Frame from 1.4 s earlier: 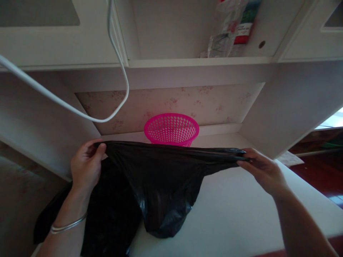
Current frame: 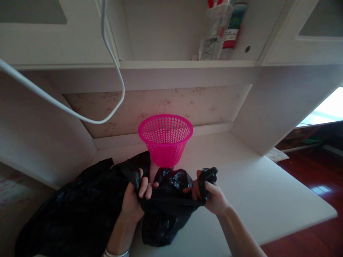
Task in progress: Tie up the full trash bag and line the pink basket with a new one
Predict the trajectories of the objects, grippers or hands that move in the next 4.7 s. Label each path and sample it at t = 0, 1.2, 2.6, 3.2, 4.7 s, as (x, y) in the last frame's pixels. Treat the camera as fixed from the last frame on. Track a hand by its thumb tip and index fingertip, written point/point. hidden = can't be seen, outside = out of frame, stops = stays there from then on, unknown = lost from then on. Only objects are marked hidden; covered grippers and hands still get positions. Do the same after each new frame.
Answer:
small full black trash bag: (167, 207) (174, 206) (175, 208) stops
left hand: (144, 173)/(144, 182) (172, 186)/(181, 186) (181, 192)/(181, 190) (175, 181)/(174, 176) (177, 200)/(185, 189)
right hand: (200, 181)/(199, 188) (176, 175)/(180, 184) (182, 167)/(181, 174) (191, 177)/(190, 174) (186, 193)/(178, 173)

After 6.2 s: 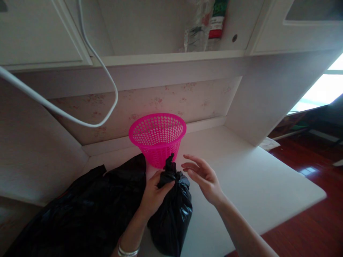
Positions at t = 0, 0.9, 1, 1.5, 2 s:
small full black trash bag: (173, 213) (178, 202) (202, 184) (223, 158) (217, 157)
left hand: (174, 180)/(174, 176) (170, 206)/(159, 181) (162, 205)/(160, 196) (156, 218)/(157, 217) (111, 220)/(109, 213)
right hand: (188, 173)/(185, 163) (192, 187)/(181, 181) (209, 172)/(205, 169) (225, 147)/(226, 146) (221, 162)/(224, 155)

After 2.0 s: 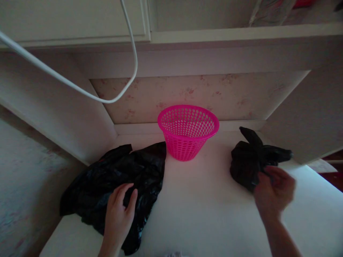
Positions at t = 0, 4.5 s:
empty black bin liner: (114, 184) (151, 206)
right hand: (257, 170)/(262, 164) (162, 196)/(151, 192)

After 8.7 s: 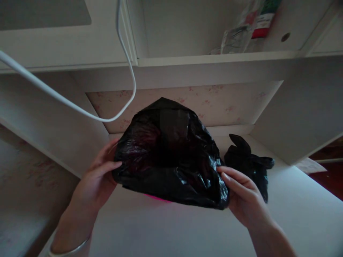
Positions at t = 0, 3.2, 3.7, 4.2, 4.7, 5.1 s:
empty black bin liner: (169, 157) hidden (171, 165) (170, 171) (176, 166) (175, 174)
pink plastic basket: (159, 198) hidden hidden (170, 176) (175, 170) (174, 177)

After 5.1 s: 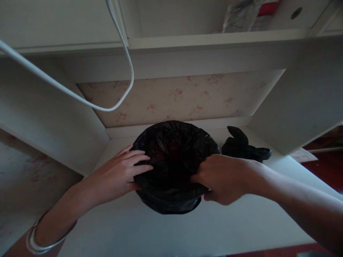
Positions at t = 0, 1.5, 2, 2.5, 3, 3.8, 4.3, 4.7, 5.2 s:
left hand: (145, 187)/(155, 174) (168, 206)/(154, 193) (166, 220)/(176, 188) (145, 192)/(151, 207) (165, 219)/(174, 187) (121, 172)/(141, 175) (182, 211)/(179, 195) (160, 224)/(145, 199) (178, 203)/(171, 195)
right hand: (204, 197)/(201, 187) (212, 217)/(198, 195) (199, 196)/(195, 196) (209, 211)/(180, 187) (217, 234)/(171, 197) (226, 237)/(185, 198) (192, 222)/(187, 202) (200, 198)/(194, 192) (183, 208)/(183, 199)

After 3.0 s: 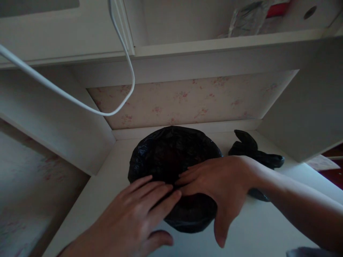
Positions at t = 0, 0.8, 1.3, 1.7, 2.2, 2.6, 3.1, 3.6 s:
pink plastic basket: (171, 168) (175, 175) (174, 170) (173, 176) (173, 169) (172, 171) (171, 172) (174, 166)
left hand: (168, 226)/(177, 193) (125, 174)/(145, 178) (186, 220)/(183, 202) (163, 231)/(148, 203) (182, 211)/(175, 201) (145, 178)/(148, 185) (154, 180)/(150, 198) (175, 194)/(172, 202)
right hand: (223, 247)/(175, 204) (232, 251)/(189, 205) (196, 231)/(191, 210) (205, 206)/(199, 199) (187, 215)/(187, 206) (196, 197)/(196, 195) (189, 214)/(187, 194) (179, 210)/(188, 203)

